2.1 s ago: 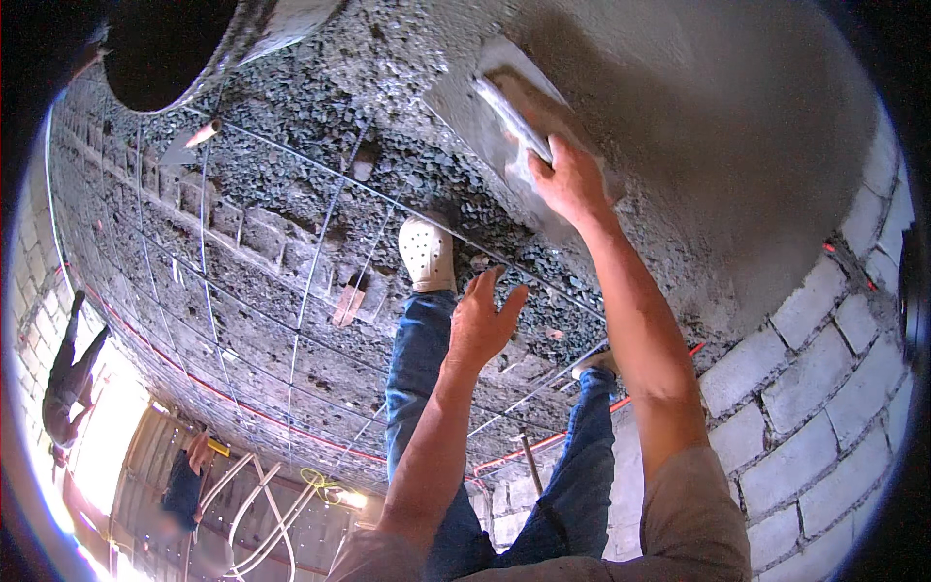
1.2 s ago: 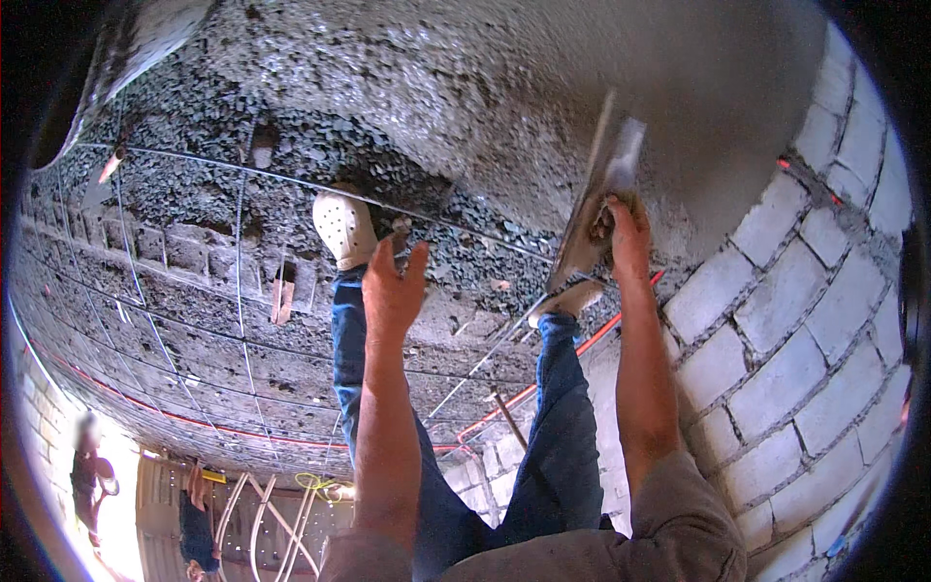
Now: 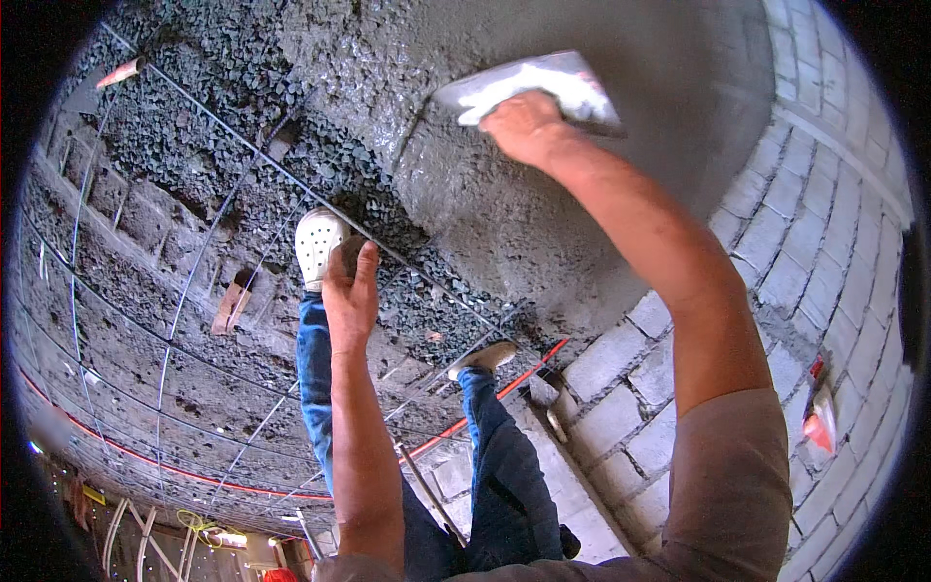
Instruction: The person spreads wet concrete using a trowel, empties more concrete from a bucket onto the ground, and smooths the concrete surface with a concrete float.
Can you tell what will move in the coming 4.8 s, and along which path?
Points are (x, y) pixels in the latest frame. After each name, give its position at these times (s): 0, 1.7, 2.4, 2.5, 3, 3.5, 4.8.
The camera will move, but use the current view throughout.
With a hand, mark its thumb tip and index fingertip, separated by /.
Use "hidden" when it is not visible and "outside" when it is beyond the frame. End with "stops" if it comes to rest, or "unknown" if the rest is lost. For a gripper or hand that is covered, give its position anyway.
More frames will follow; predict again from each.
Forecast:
rectangular metal concrete float: (529, 93) (499, 69) (525, 67) (522, 58) (402, 58) (506, 86) (532, 49)
small dark gray stone: (346, 258) (393, 237) (404, 229) (410, 228) (400, 224) (402, 235) (406, 227)
left hand: (370, 243)/(365, 241) (418, 233)/(399, 232) (427, 227)/(409, 225) (429, 227)/(412, 225) (422, 224)/(407, 223) (425, 232)/(407, 229) (425, 224)/(408, 222)
right hand: (503, 131)/(502, 133) (499, 77)/(512, 65) (530, 55)/(538, 56) (525, 42)/(536, 42) (401, 63)/(407, 56) (510, 90)/(522, 78) (540, 26)/(542, 31)

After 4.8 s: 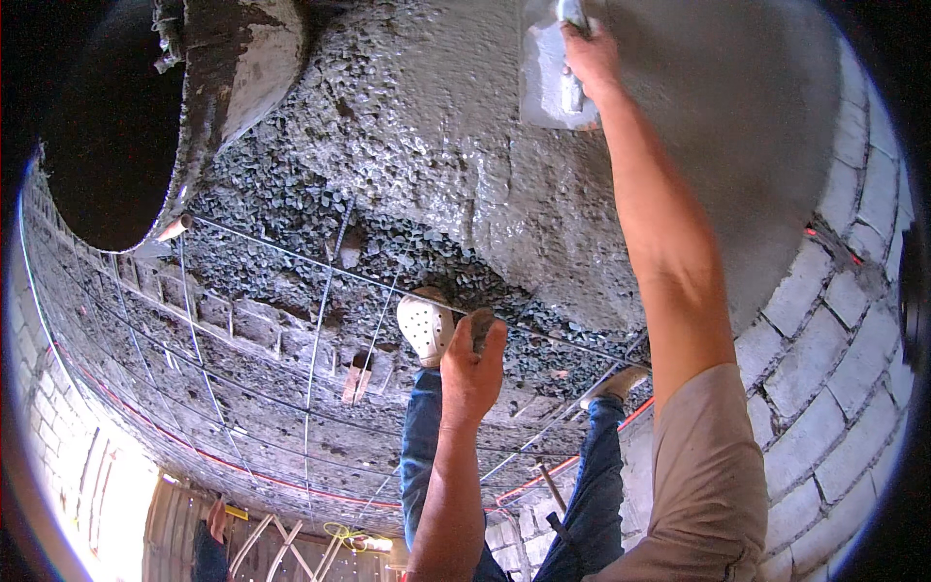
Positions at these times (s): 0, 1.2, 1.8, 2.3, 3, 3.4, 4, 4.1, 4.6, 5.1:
rectangular metal concrete float: (564, 55) (335, 145) (483, 79) (470, 106) (467, 114) (494, 58) (641, 139) (673, 159) (611, 59) (514, 66)
small dark gray stone: (480, 327) (459, 342) (459, 340) (460, 347) (501, 344) (507, 334) (509, 325) (522, 323) (522, 330) (509, 328)
left hand: (496, 325)/(484, 317) (476, 340)/(469, 331) (468, 343)/(461, 332) (480, 346)/(461, 329) (517, 344)/(495, 334) (526, 336)/(505, 322) (534, 325)/(514, 310) (539, 325)/(520, 309) (538, 331)/(518, 318) (530, 330)/(510, 316)
right hand: (558, 25)/(565, 28) (307, 187)/(309, 178) (418, 67)/(409, 56) (442, 78)/(437, 60) (456, 131)/(467, 102) (480, 69)/(494, 45) (660, 125)/(674, 130) (686, 151)/(694, 157) (617, 38)/(630, 39) (506, 70)/(509, 50)

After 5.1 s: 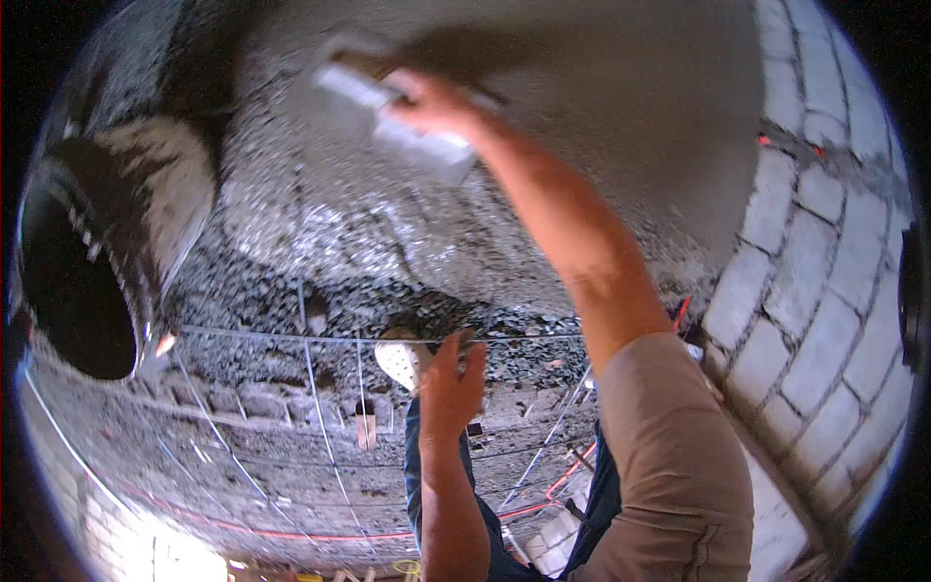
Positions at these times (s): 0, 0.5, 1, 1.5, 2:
rectangular metal concrete float: (396, 105) (526, 98) (623, 194) (518, 162) (647, 226)
small dark gray stone: (464, 348) (479, 343) (500, 345) (505, 354) (511, 362)
left hand: (482, 345)/(465, 335) (507, 340)/(490, 332) (520, 346)/(502, 337) (521, 358)/(495, 346) (525, 362)/(509, 354)
right hand: (388, 113)/(387, 90) (535, 81)/(552, 67) (615, 178)/(632, 169) (500, 174)/(513, 149) (645, 213)/(657, 202)

